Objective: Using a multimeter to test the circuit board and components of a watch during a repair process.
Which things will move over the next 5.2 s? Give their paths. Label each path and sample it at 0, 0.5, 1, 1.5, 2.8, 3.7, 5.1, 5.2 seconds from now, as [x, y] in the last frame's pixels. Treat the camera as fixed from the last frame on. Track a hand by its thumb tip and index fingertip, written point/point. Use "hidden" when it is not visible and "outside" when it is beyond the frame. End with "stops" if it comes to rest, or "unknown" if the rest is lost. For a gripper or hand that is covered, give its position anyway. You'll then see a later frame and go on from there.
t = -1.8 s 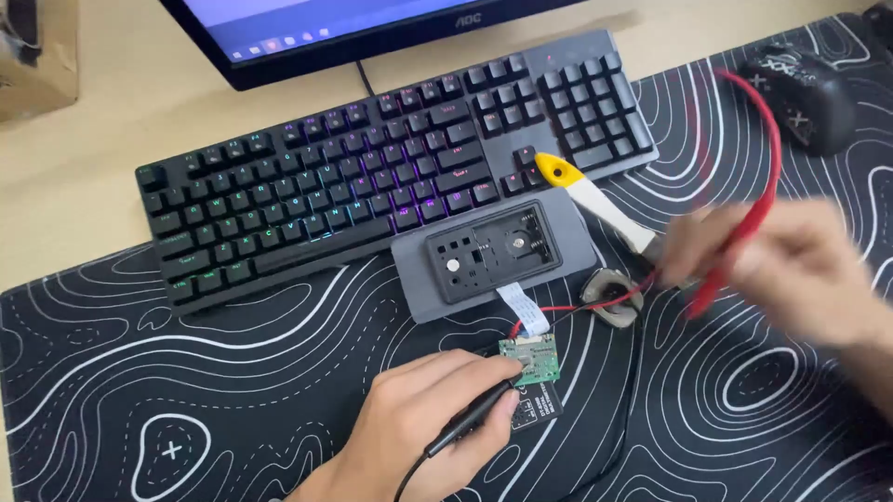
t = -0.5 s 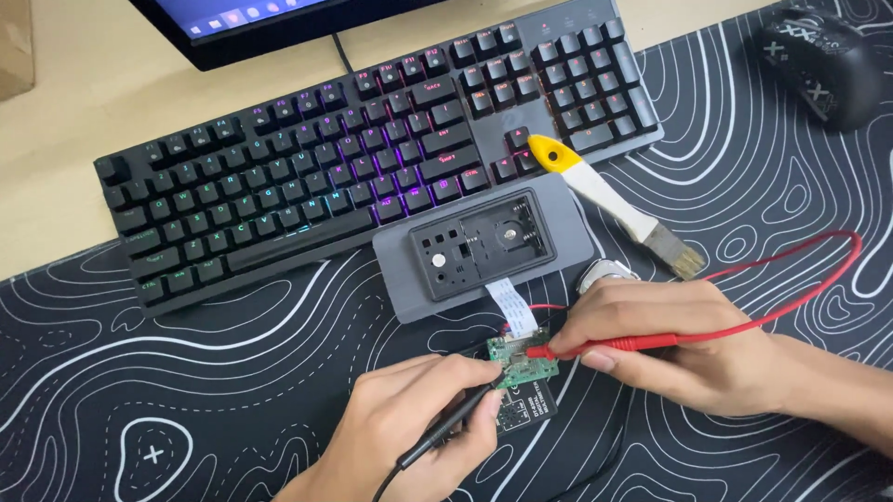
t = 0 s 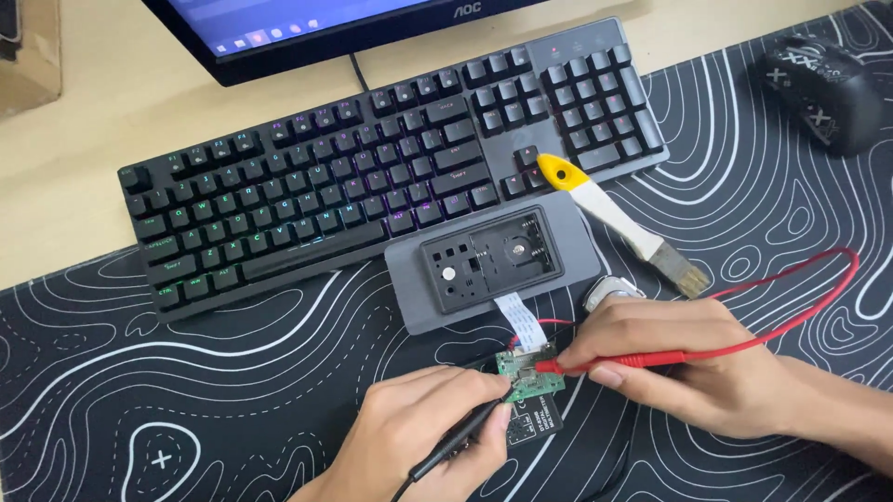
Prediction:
red multimeter probe: [621, 361] [840, 134] [884, 97] [869, 104] [621, 373] [612, 380] stops
black computer mouse: [819, 92] [819, 92] [823, 95] [807, 98] [786, 139] stops
right hand: [598, 377]/[563, 365] [808, 146]/[791, 159] [832, 100]/[837, 63] [817, 103]/[821, 74] [597, 391]/[559, 358] [592, 400]/[557, 364] [602, 392]/[567, 366] [597, 393]/[561, 365]

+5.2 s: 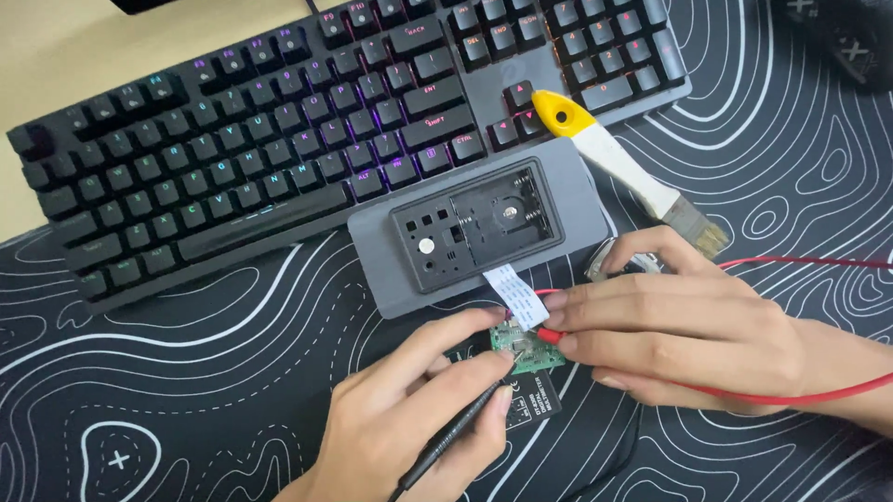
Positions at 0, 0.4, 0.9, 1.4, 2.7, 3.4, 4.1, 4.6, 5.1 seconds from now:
red multimeter probe: [621, 363] [618, 366] [629, 360] [631, 357] [641, 329] [643, 335] [666, 338] [641, 352] [639, 353]
right hand: [601, 378]/[559, 346] [597, 378]/[558, 351] [601, 373]/[565, 346] [610, 368]/[572, 343] [606, 338]/[567, 324] [603, 341]/[567, 331] [619, 336]/[585, 329] [603, 364]/[564, 338] [599, 366]/[560, 340]

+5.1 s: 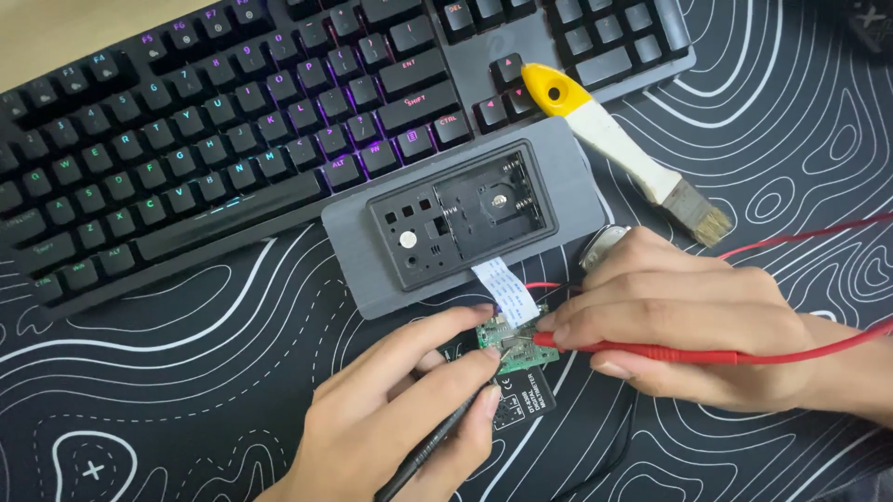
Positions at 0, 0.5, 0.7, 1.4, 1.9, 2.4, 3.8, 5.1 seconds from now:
red multimeter probe: [636, 350] [613, 355] [614, 357] [614, 359] [634, 351] [612, 351] [634, 335] [626, 358]
black multimeter probe: [435, 436] [438, 444] [439, 442] [438, 444] [440, 443] [444, 434] [425, 430] [418, 447]
green circuit board with white ribbon cable: [518, 343] [516, 343] [516, 345] [516, 344] [519, 344] [516, 341] [517, 340] [509, 361]
left hand: [491, 383]/[495, 369] [490, 387]/[500, 369] [489, 385]/[498, 372] [491, 386]/[499, 371] [490, 390]/[501, 373] [482, 380]/[504, 366] [483, 390]/[486, 362] [474, 400]/[478, 384]
right hand: [593, 364]/[551, 336] [591, 379]/[552, 337] [592, 370]/[560, 332] [593, 380]/[556, 335] [595, 356]/[568, 328] [581, 368]/[550, 332] [598, 345]/[557, 323] [592, 368]/[558, 339]

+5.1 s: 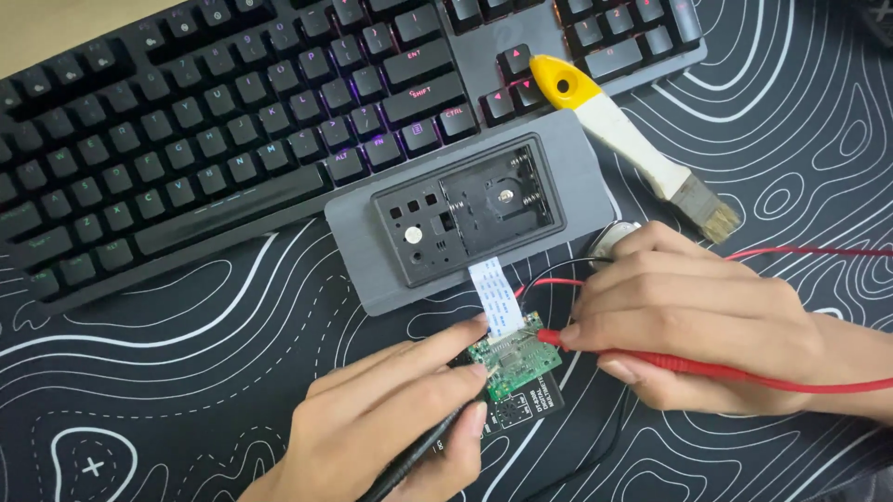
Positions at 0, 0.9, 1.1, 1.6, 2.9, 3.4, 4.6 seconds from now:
red multimeter probe: [635, 356] [620, 358] [617, 356] [620, 353] [622, 380] [626, 374] [618, 352]
black multimeter probe: [423, 445] [436, 430] [437, 432] [426, 436] [421, 437] [421, 441] [408, 433]
green circuit board with white ribbon cable: [515, 358] [505, 353] [504, 350] [505, 342] [496, 345] [499, 346] [498, 339]
left hand: [479, 397]/[484, 381] [485, 388]/[483, 374] [489, 385]/[486, 372] [482, 385]/[488, 375] [483, 379]/[478, 367] [487, 387]/[484, 371] [481, 386]/[478, 362]
right hand: [600, 365]/[565, 335] [597, 365]/[552, 340] [590, 366]/[551, 340] [595, 361]/[559, 340] [596, 360]/[575, 370] [586, 362]/[573, 362] [588, 356]/[560, 335]

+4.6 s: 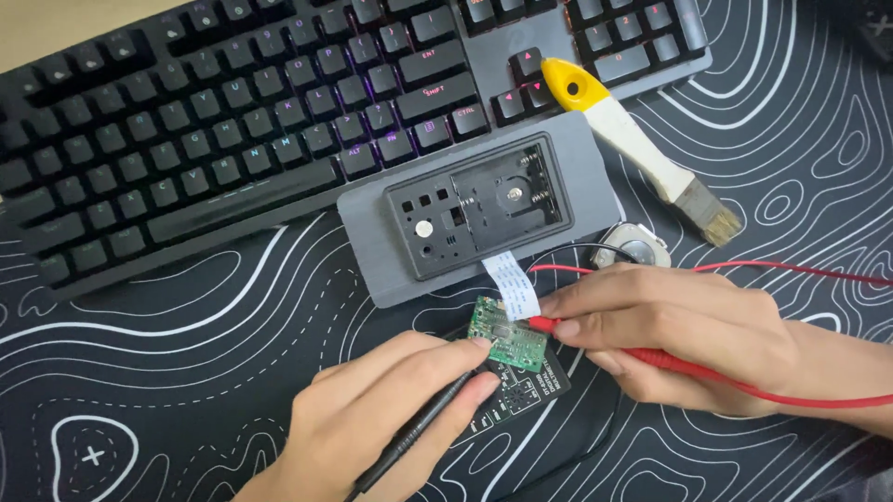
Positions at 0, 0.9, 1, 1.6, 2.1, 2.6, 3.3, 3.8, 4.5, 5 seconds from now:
black multimeter probe: [419, 424] [418, 418] [417, 419] [411, 419] [402, 415] [407, 421] [409, 411] [409, 400] stops
left hand: [491, 380]/[488, 357] [492, 376]/[497, 346] [487, 377]/[493, 344] [478, 374]/[486, 351] [469, 371]/[481, 357] [495, 383]/[488, 349] [475, 390]/[477, 356] [473, 384]/[482, 355] stops

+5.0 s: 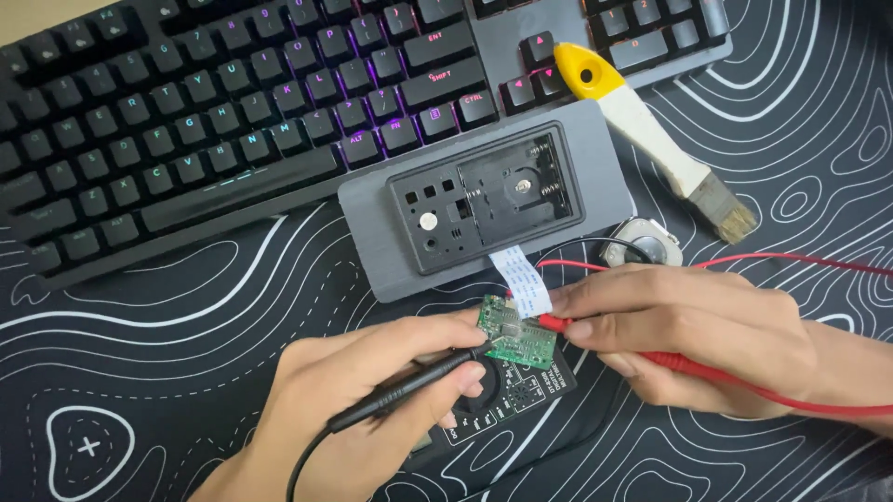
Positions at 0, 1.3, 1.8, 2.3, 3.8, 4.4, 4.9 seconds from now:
red multimeter probe: [633, 350] [636, 355] [635, 361] [634, 362] [687, 337] [667, 218] [676, 225]
black multimeter probe: [405, 389] [409, 393] [411, 396] [413, 395] [413, 390] [402, 403] [384, 414]
green circuit board with white ribbon cable: [518, 332] [518, 331] [517, 332] [517, 332] [520, 330] [506, 336] [489, 342]
brush with yellow and white handle: [653, 141] [653, 141] [653, 141] [653, 141] [653, 141] [597, 196] [609, 179]
grey clock housing with battery compartment: [486, 201] [486, 201] [486, 201] [486, 201] [486, 201] [430, 235] [427, 237]
small silver speaker: [643, 248] [643, 248] [643, 248] [643, 248] [643, 248] [599, 311] [592, 310]
left hand: [472, 374]/[487, 339] [477, 374]/[493, 339] [478, 369]/[487, 335] [479, 374]/[491, 335] [477, 375]/[493, 337] [456, 385]/[473, 346] [446, 393]/[463, 355]
right hand: [603, 357]/[579, 335] [607, 364]/[575, 341] [598, 363]/[568, 349] [602, 360]/[571, 348] [673, 420]/[619, 331] [602, 257]/[627, 213] [614, 229]/[665, 221]

